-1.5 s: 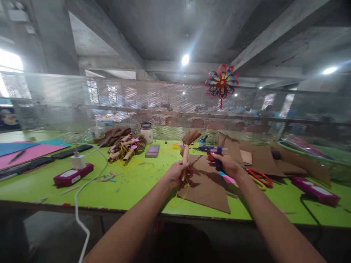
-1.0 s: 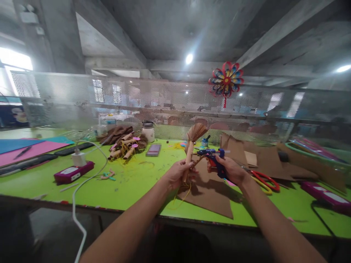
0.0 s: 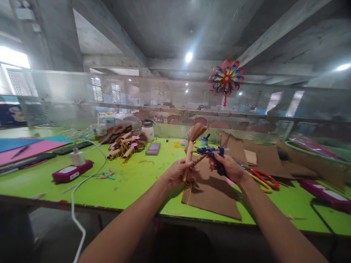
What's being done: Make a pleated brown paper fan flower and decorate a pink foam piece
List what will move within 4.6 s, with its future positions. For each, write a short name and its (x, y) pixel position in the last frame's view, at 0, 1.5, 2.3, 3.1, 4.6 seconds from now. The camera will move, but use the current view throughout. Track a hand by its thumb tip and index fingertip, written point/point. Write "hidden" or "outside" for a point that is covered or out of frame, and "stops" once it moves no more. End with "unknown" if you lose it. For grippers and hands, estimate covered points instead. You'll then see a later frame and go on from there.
pleated brown paper fan flower: (190, 146) (191, 148) (190, 147) (191, 147) (200, 151)
blue hot glue gun: (215, 156) (217, 156) (217, 156) (204, 162) (204, 162)
left hand: (193, 164)/(194, 163) (194, 165)/(194, 163) (192, 163)/(193, 162) (194, 164)/(194, 162) (201, 170)/(199, 169)
right hand: (215, 154)/(212, 161) (214, 155)/(211, 161) (215, 155)/(210, 161) (204, 167)/(201, 161) (201, 155)/(200, 152)

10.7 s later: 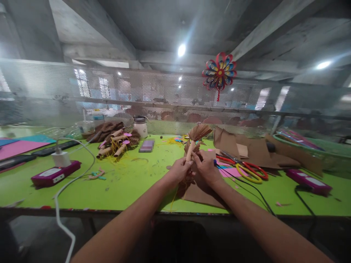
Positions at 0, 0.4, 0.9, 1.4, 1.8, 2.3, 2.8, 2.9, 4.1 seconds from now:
left hand: (195, 162)/(193, 164) (193, 161)/(193, 163) (194, 164)/(192, 163) (192, 159)/(190, 163) (191, 159)/(189, 163) (192, 159)/(190, 162) (193, 159)/(190, 162) (193, 159)/(190, 161) (191, 155)/(190, 159)
right hand: (194, 154)/(195, 158) (194, 153)/(195, 159) (201, 147)/(200, 154) (198, 148)/(199, 153) (198, 149)/(198, 154) (198, 149)/(198, 154) (198, 149)/(198, 154) (198, 149)/(198, 154) (200, 148)/(199, 150)

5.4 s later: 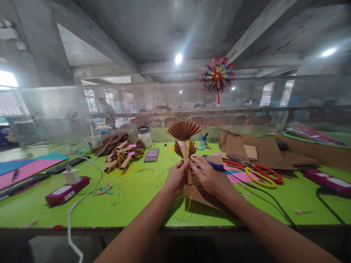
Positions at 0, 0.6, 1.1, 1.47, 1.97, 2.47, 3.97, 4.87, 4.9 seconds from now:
pleated brown paper fan flower: (184, 147) (184, 148) (188, 146) (189, 148) (188, 149) (184, 149) (190, 144) (166, 136) (165, 135)
blue hot glue gun: (214, 166) (214, 166) (214, 166) (214, 166) (206, 162) hidden (207, 161) stops
flat brown paper sheet: (207, 192) (207, 192) (207, 192) (207, 192) (207, 192) hidden (229, 199) stops
left hand: (191, 161)/(192, 160) (192, 161)/(194, 160) (193, 162)/(190, 162) (192, 162)/(188, 165) (188, 163)/(191, 166) (186, 161)/(188, 165) (196, 165)/(194, 165) (181, 154)/(174, 155) (181, 154)/(173, 154)
right hand: (195, 169)/(189, 160) (197, 172)/(189, 161) (199, 163)/(195, 162) (207, 154)/(207, 159) (212, 166)/(210, 165) unknown

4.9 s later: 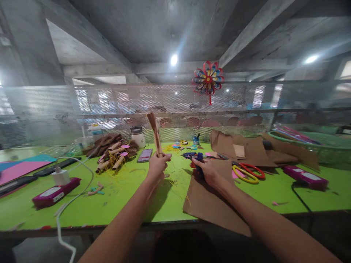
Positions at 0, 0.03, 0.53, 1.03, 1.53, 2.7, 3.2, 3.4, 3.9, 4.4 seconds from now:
pleated brown paper fan flower: (157, 137) (156, 136) (191, 101) (167, 144) (172, 148) (185, 151) (174, 157) stops
flat brown paper sheet: (213, 196) (213, 196) (213, 196) (213, 196) (213, 196) hidden (197, 196) stops
left hand: (172, 154)/(164, 155) (171, 154)/(164, 154) (207, 129)/(199, 128) (168, 156)/(170, 157) (172, 161)/(172, 161) (182, 167)/(182, 168) (175, 169)/(176, 170) stops

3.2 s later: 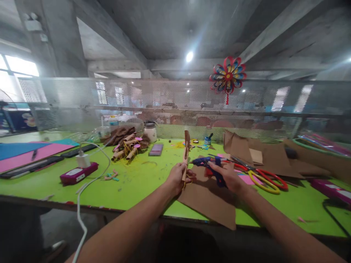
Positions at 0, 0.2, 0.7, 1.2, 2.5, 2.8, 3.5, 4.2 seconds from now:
pleated brown paper fan flower: (186, 153) (188, 153) (186, 153) (186, 153) (186, 154) (186, 154) (185, 153) (193, 149)
blue hot glue gun: (212, 166) (212, 162) (203, 159) (204, 161) (204, 161) (204, 161) (211, 169) (211, 180)
right hand: (211, 163)/(208, 170) (209, 160)/(206, 171) (204, 158)/(204, 168) (203, 159)/(204, 170) (204, 160)/(206, 172) (204, 160)/(206, 172) (212, 177)/(212, 165) (189, 153)/(191, 149)

